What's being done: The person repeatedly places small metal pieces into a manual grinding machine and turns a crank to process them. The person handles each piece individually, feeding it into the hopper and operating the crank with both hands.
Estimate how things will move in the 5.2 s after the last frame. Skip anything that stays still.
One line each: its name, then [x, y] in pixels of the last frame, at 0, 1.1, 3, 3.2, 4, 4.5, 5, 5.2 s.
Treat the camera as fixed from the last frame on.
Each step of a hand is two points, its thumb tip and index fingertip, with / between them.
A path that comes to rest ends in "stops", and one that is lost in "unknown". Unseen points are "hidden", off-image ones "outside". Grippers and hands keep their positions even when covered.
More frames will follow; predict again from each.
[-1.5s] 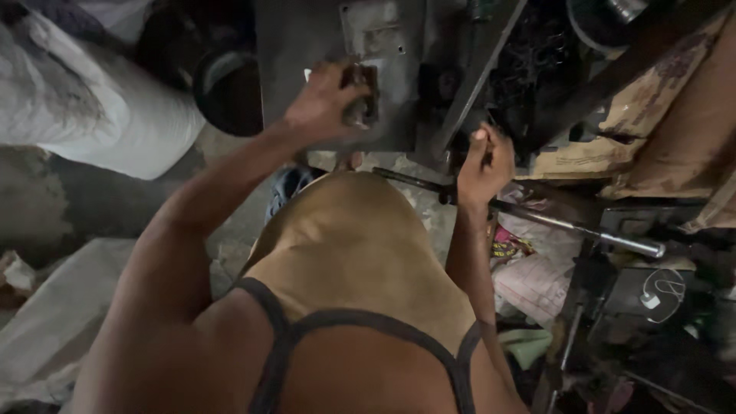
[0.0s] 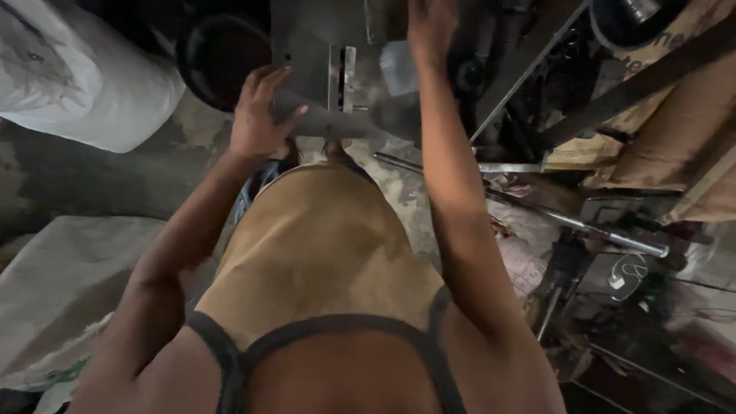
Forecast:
flat steel mold plate: [385, 21] [357, 89] hidden hidden hidden hidden hidden hidden
long steel crank bar: [517, 205] [517, 205] [517, 205] [517, 205] [531, 199] [488, 186] [506, 163] [495, 162]
left hand: [303, 114]/[287, 67] [331, 123]/[324, 60] unknown

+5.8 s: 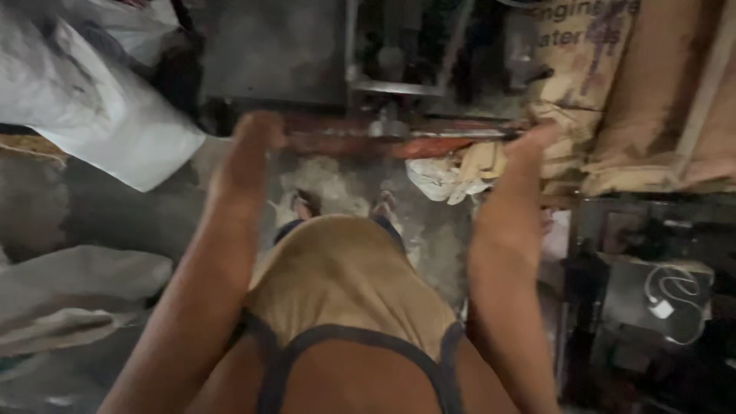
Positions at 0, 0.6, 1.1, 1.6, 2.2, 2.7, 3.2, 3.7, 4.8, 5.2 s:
long steel crank bar: [385, 131] [362, 126] [348, 124] [355, 131] [355, 129] [355, 130] [358, 126] [358, 126] [358, 132] [357, 123]
small black-handled control lever: [538, 76] [538, 76] [506, 36] [516, 17] [519, 6] [519, 4] outside outside outside [504, 13]
left hand: [292, 148]/[275, 132] [304, 141]/[291, 125] [296, 125]/[286, 120] [298, 126]/[292, 119] [302, 127]/[294, 124] [301, 128]/[295, 123] [306, 126]/[294, 124] [306, 124]/[296, 121] [304, 130]/[298, 132] [300, 130]/[294, 127]
right hand: [549, 123]/[534, 113] [512, 125]/[509, 120] [502, 35]/[513, 20] [510, 9]/[513, 15] [516, 7]/[516, 6] [516, 7]/[519, 13] [521, 0]/[521, 2] [524, 1]/[519, 1] outside [513, 23]/[518, 17]

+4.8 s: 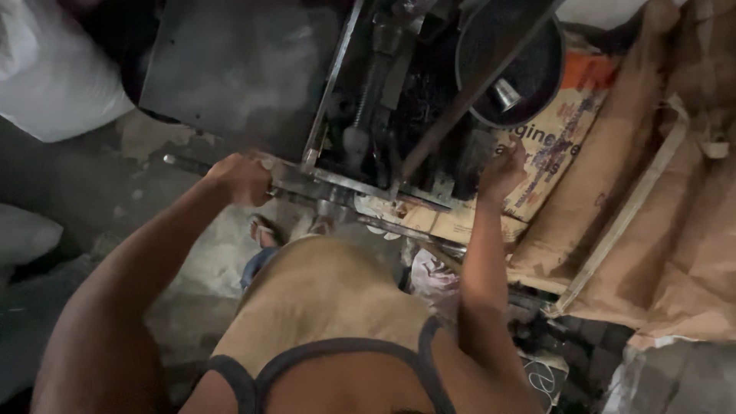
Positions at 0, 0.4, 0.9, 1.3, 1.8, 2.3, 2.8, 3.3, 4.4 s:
long steel crank bar: [322, 205] [324, 192] [325, 190] [329, 192] [332, 202] [338, 205] [315, 223] [331, 220] [374, 260]
small black-handled control lever: [501, 154] [474, 155] [454, 194] stops
left hand: [266, 195]/[258, 191] [261, 188]/[254, 180] [261, 183]/[255, 174] [225, 176]/[221, 165] [207, 176]/[203, 170] [225, 182]/[222, 175] [233, 202]/[235, 184] [133, 180]/[132, 176] unknown
right hand: [512, 144]/[513, 136] [482, 141]/[486, 135] [477, 181]/[474, 171] [483, 197]/[477, 191] [483, 194]/[481, 187] [492, 230]/[480, 237] [378, 219]/[360, 222] [353, 169]/[352, 167] [436, 60]/[434, 62]

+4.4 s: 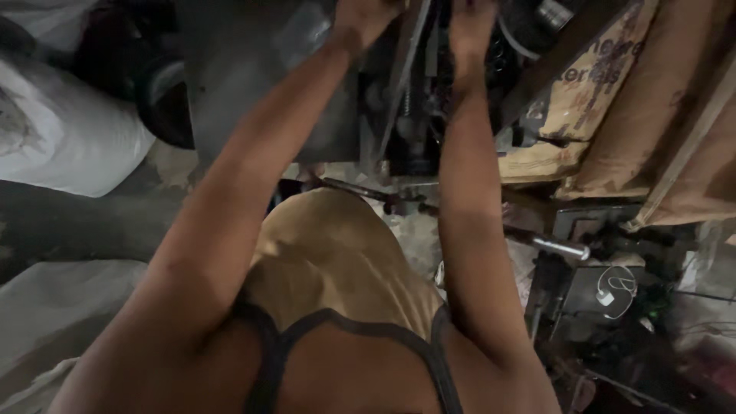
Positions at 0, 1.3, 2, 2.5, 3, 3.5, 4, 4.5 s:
steel mold block with pins: hidden [265, 99] [309, 93] [318, 117] [300, 124] [250, 125] [258, 120] [258, 120]
flat steel mold plate: hidden hidden [339, 86] [318, 70] stops
small black molded piece: hidden hidden hidden hidden hidden [280, 132] [306, 116] hidden
right hand: outside [423, 149]/[424, 143] [422, 148]/[427, 144] [425, 145]/[429, 141] [429, 145]/[432, 142] [274, 134]/[280, 123] [325, 118]/[325, 112] [359, 34]/[380, 13]

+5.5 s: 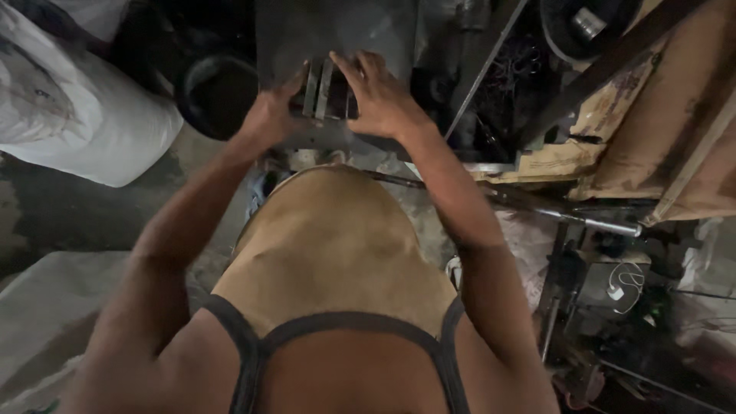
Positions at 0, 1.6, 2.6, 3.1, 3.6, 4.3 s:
steel mold block with pins: [317, 90] [353, 99] hidden hidden hidden hidden
long steel crank bar: [506, 201] [506, 201] [506, 201] [506, 201] [506, 201] [468, 189]
left hand: [315, 127]/[305, 61] [350, 128]/[329, 90] unknown
right hand: [353, 121]/[338, 54] [481, 159]/[502, 138] [489, 127]/[495, 122] [491, 123]/[495, 123] [503, 120]/[506, 117] [544, 195]/[578, 191]

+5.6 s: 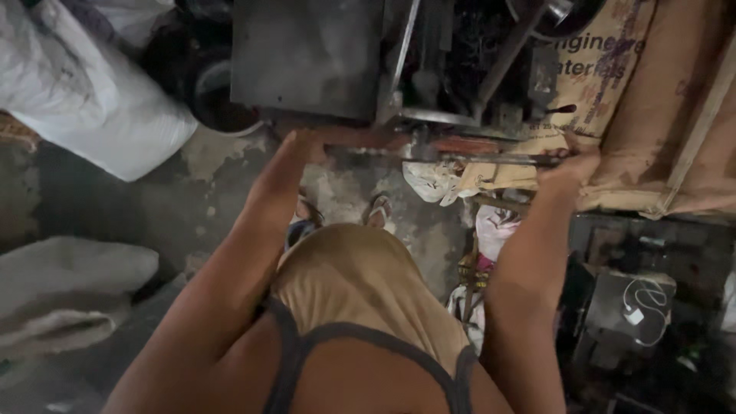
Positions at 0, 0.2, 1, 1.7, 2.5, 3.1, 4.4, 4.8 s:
long steel crank bar: [431, 154] [413, 139] [382, 139] [373, 144] [378, 148] [379, 148] [379, 142] [379, 150]
small black-handled control lever: [562, 109] [562, 109] [562, 109] [559, 55] [562, 49] [567, 46] [565, 43] [576, 48]
left hand: [331, 161]/[318, 146] [324, 147]/[309, 131] [332, 142]/[326, 131] [325, 144]/[314, 135] [329, 145]/[320, 135] [328, 142]/[320, 136] [333, 138]/[319, 129] [326, 142]/[316, 135]
right hand: [594, 150]/[569, 135] [572, 146]/[558, 134] [579, 127]/[582, 117] [551, 48]/[553, 47] [555, 42]/[557, 45] [560, 38]/[561, 43] [563, 34]/[561, 39] [577, 37]/[572, 37]

